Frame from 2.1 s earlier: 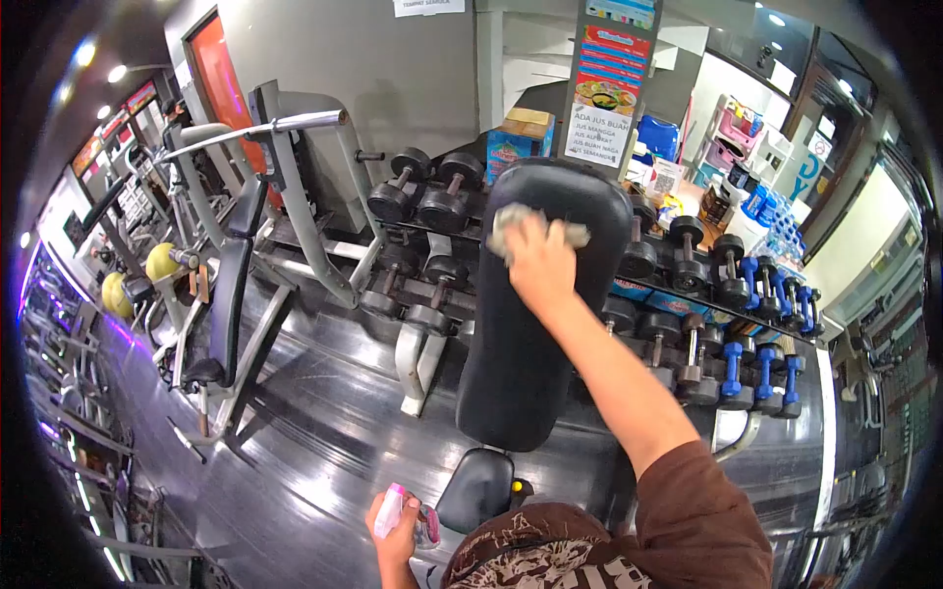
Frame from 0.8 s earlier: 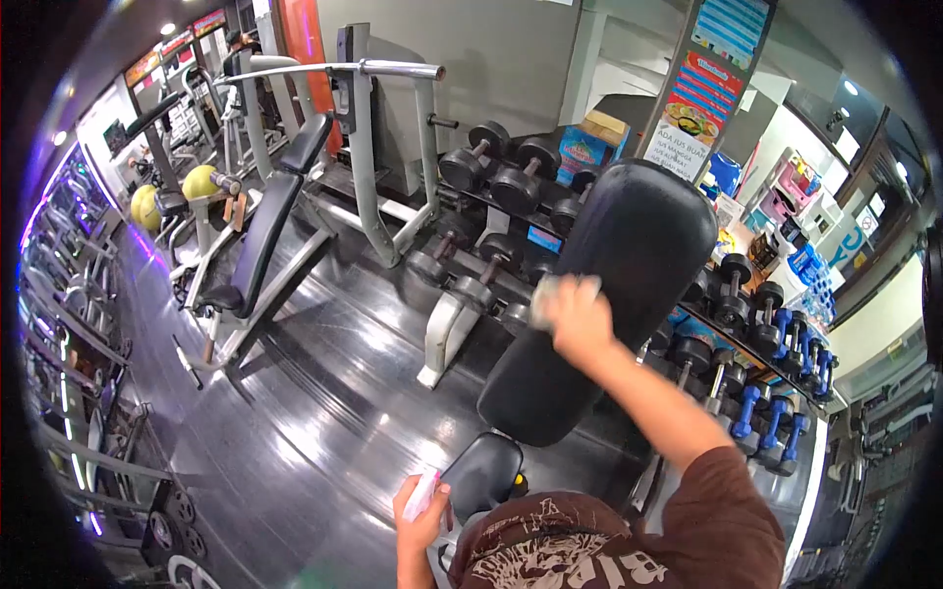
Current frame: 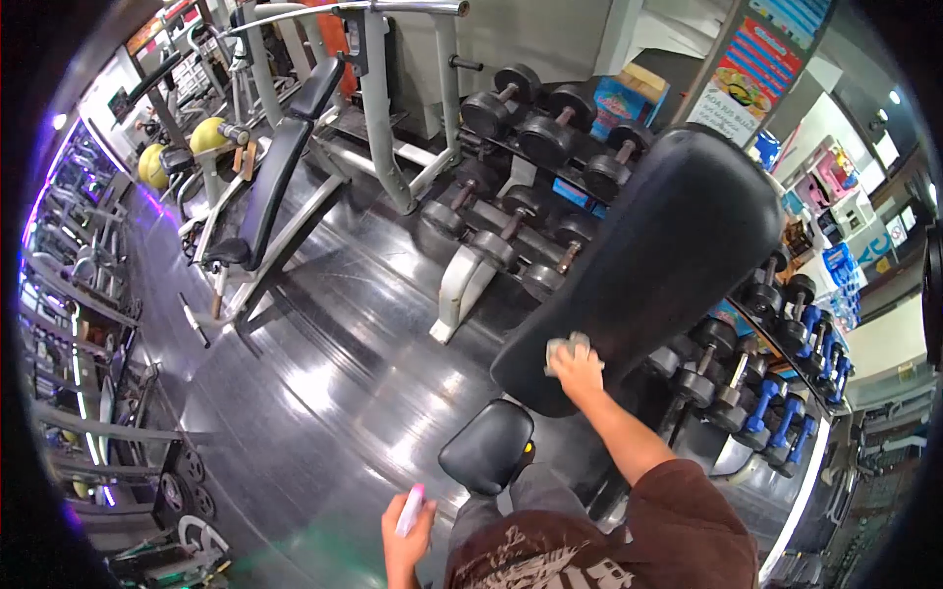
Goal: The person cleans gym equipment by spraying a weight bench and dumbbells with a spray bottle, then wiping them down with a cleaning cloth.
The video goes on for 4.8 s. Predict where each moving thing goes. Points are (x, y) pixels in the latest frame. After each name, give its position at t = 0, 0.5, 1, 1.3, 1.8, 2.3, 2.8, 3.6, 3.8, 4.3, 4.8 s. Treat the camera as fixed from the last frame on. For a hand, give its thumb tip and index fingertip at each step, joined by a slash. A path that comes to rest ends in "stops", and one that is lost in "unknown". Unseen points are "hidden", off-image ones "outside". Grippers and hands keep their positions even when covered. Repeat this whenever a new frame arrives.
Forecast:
beige cleaning cloth: (569, 352) (642, 281) (596, 446) (664, 329) (578, 420) (630, 379) (679, 360) (590, 423) (642, 276) (525, 382) (545, 309)
pink and white spray bottle: (411, 511) (431, 513) (421, 538) (436, 525) (448, 528) (494, 503) (525, 493) (475, 450) (428, 461) (394, 460) (394, 458)
left hand: (434, 503)/(425, 503) (451, 510)/(441, 508) (437, 526)/(434, 524) (459, 523)/(448, 520) (466, 517)/(461, 514) (513, 497)/(504, 494) (545, 487)/(535, 484) (495, 445)/(487, 447) (448, 458)/(441, 458) (410, 456)/(404, 454) (411, 455)/(406, 454)
right hand: (561, 369)/(558, 358) (635, 308)/(626, 281) (582, 447)/(585, 436) (645, 350)/(649, 328) (567, 423)/(566, 414) (619, 382)/(638, 376) (673, 363)/(688, 359) (593, 445)/(595, 420) (627, 300)/(625, 271) (513, 392)/(511, 387) (527, 326)/(523, 312)

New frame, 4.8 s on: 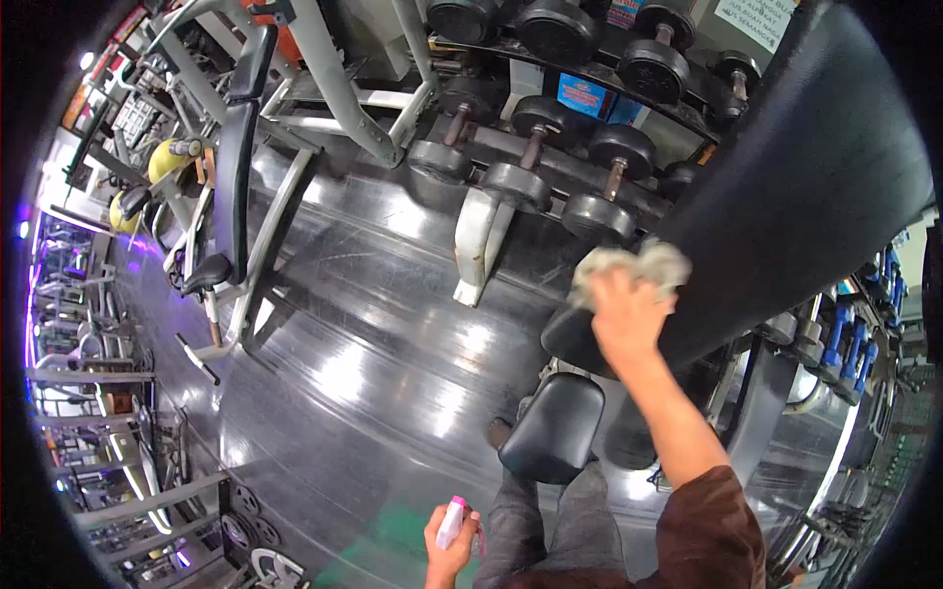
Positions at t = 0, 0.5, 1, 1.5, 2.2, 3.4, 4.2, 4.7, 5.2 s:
beige cleaning cloth: (631, 271) (581, 369) (592, 349) (563, 336) (649, 345) (688, 386) (567, 350) (637, 385) (637, 382)
pink and white spray bottle: (454, 524) (414, 550) (487, 508) (514, 513) (519, 512) (503, 502) (496, 502) (489, 511) (503, 525)
left hand: (475, 515)/(468, 514) (430, 537)/(427, 533) (508, 497)/(496, 493) (530, 504)/(523, 501) (533, 500)/(526, 502) (517, 495)/(510, 494) (508, 493)/(502, 493) (501, 500)/(495, 500) (516, 509)/(513, 511)
right hand: (608, 301)/(598, 280) (570, 381)/(568, 372) (586, 376)/(577, 363) (561, 361)/(555, 350) (639, 361)/(634, 353) (672, 400)/(678, 387) (559, 372)/(547, 361) (622, 408)/(624, 399) (632, 406)/(631, 397)

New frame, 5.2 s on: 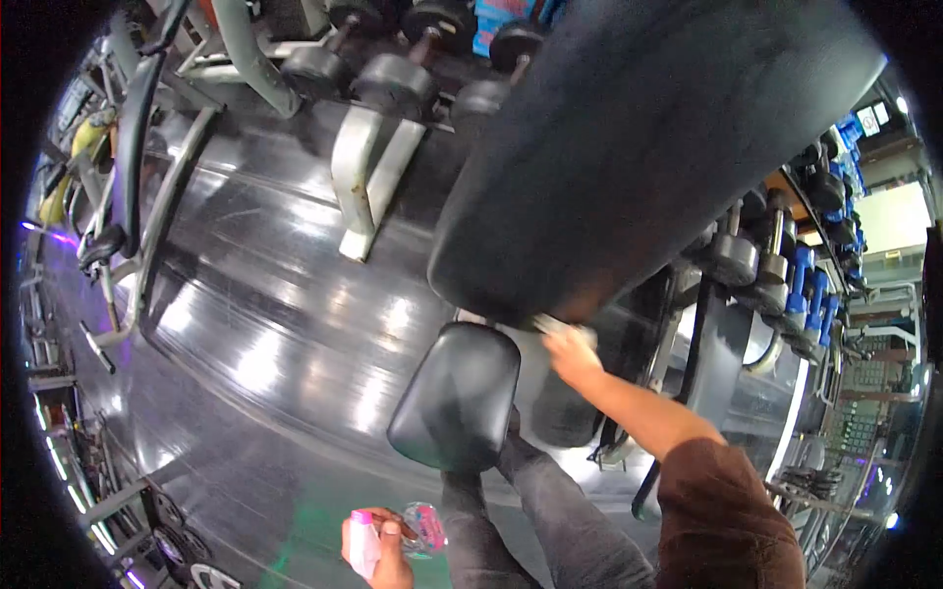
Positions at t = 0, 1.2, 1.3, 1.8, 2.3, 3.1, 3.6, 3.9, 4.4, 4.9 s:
beige cleaning cloth: (563, 330) (657, 467) (677, 500) outside outside (812, 565) (831, 507) (844, 462) (833, 445) (814, 412)
pink and white spray bottle: (376, 540) outside outside outside outside (797, 563) (807, 523) (823, 497) (813, 477) (777, 449)
left hand: (391, 516)/(389, 519) outside outside outside outside (801, 557)/(800, 556) (811, 514)/(807, 516) (826, 486)/(823, 490) (817, 466)/(812, 473) (782, 440)/(777, 444)
right hand: (558, 362)/(556, 350) (646, 487)/(660, 460) (669, 508)/(676, 486) outside outside (823, 558)/(814, 554) (835, 504)/(830, 499) (846, 458)/(841, 456) (834, 442)/(828, 442) (817, 408)/(807, 405)

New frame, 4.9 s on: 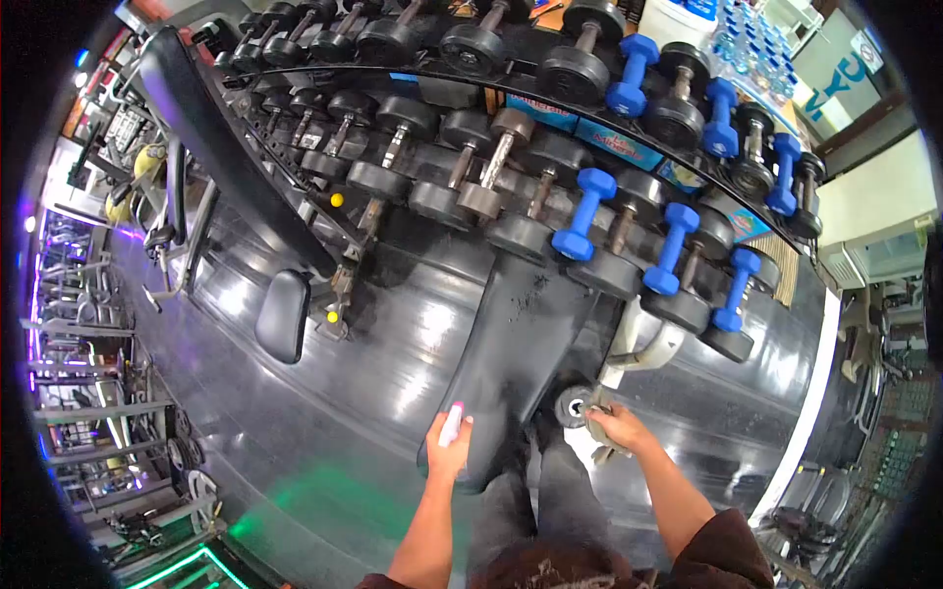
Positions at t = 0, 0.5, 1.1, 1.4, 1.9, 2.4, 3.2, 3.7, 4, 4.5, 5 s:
beige cleaning cloth: (601, 420) (536, 274) (504, 288) (492, 278) (497, 265) (489, 281) (498, 276) (580, 302) (515, 315) (522, 350) (550, 350)
pink and white spray bottle: (451, 426) (477, 388) (474, 407) (469, 401) (476, 396) (473, 395) (465, 393) (469, 392) (469, 390) (473, 389) (481, 386)
left hand: (469, 419)/(461, 422) (486, 381)/(483, 384) (480, 397)/(477, 393) (475, 391)/(473, 390) (482, 390)/(480, 385) (478, 389)/(476, 386) (474, 389)/(474, 387) (475, 390)/(476, 388) (480, 384)/(480, 384) (483, 385)/(481, 384) (490, 384)/(486, 383)
right hand: (588, 411)/(602, 406) (540, 288)/(537, 269) (509, 301)/(504, 287) (501, 287)/(491, 279) (502, 268)/(495, 259) (500, 293)/(489, 280) (505, 293)/(495, 276) (573, 307)/(575, 296) (515, 331)/(506, 318) (531, 360)/(520, 347) (543, 362)/(552, 343)

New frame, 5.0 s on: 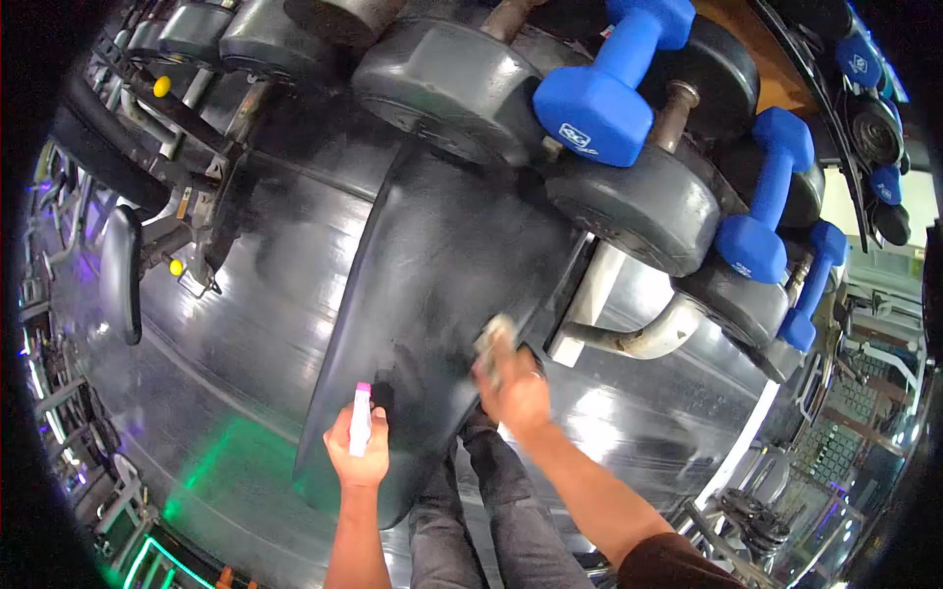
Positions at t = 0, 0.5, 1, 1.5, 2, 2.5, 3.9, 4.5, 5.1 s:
beige cleaning cloth: (495, 346) (428, 351) (571, 334) (382, 376) (474, 256) (445, 379) (493, 393) (426, 480) (425, 509)
pink and white spray bottle: (361, 418) (356, 421) (388, 438) (350, 452) (306, 497) (314, 479) (325, 478) (324, 478) (328, 471)
left hand: (377, 413)/(371, 410) (374, 415)/(370, 410) (398, 432)/(388, 423) (364, 439)/(344, 427) (315, 486)/(308, 479) (323, 471)/(321, 468) (340, 470)/(332, 465) stops
right hand: (480, 368)/(500, 331) (429, 390)/(427, 340) (564, 350)/(569, 327) (386, 396)/(374, 364) (454, 280)/(473, 255) (455, 398)/(442, 376) (491, 417)/(488, 393) (446, 505)/(416, 487) (432, 524)/(415, 519)

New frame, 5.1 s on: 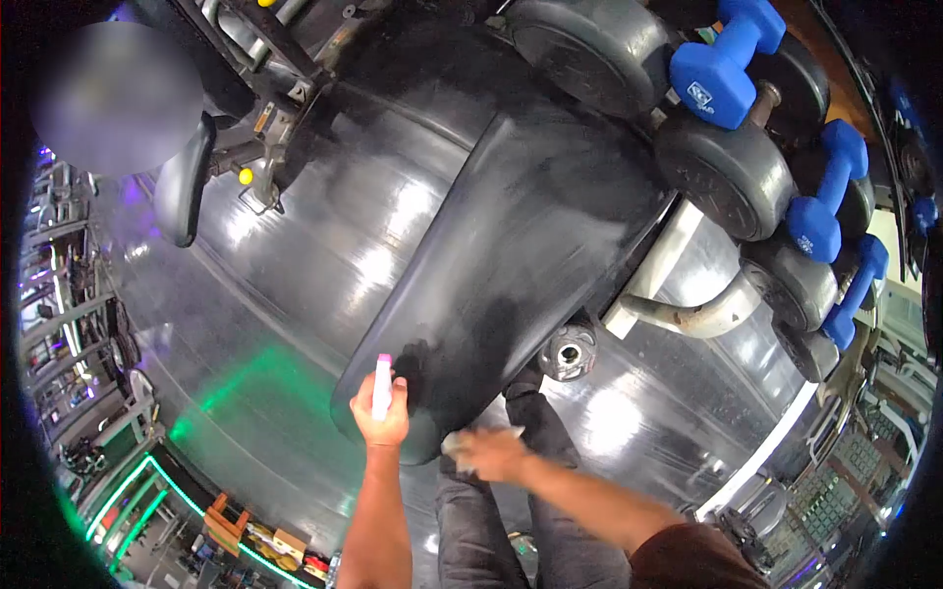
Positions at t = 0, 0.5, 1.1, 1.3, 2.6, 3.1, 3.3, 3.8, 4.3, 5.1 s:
beige cleaning cloth: (469, 446) (507, 335) (595, 247) (479, 357) (427, 223) (477, 146) (426, 260) (489, 112) (413, 192) (524, 112)
pink and white spray bottle: (383, 387) (381, 381) (385, 379) (384, 382) (330, 416) (343, 422) (338, 412) (336, 417) (336, 413) (341, 410)
left hand: (400, 380)/(392, 377) (398, 375)/(390, 372) (401, 373)/(391, 369) (398, 381)/(389, 374) (341, 415)/(337, 404) (351, 416)/(346, 404) (348, 410)/(341, 399) (349, 409)/(342, 400) (344, 404)/(342, 396) (355, 404)/(349, 395)
right hand: (472, 462)/(455, 455) (510, 359)/(506, 334) (575, 269)/(581, 243) (483, 378)/(471, 347) (427, 249)/(444, 224) (480, 169)/(479, 142) (418, 294)/(418, 279) (489, 136)/(495, 116) (408, 203)/(420, 171) (523, 134)/(531, 111)

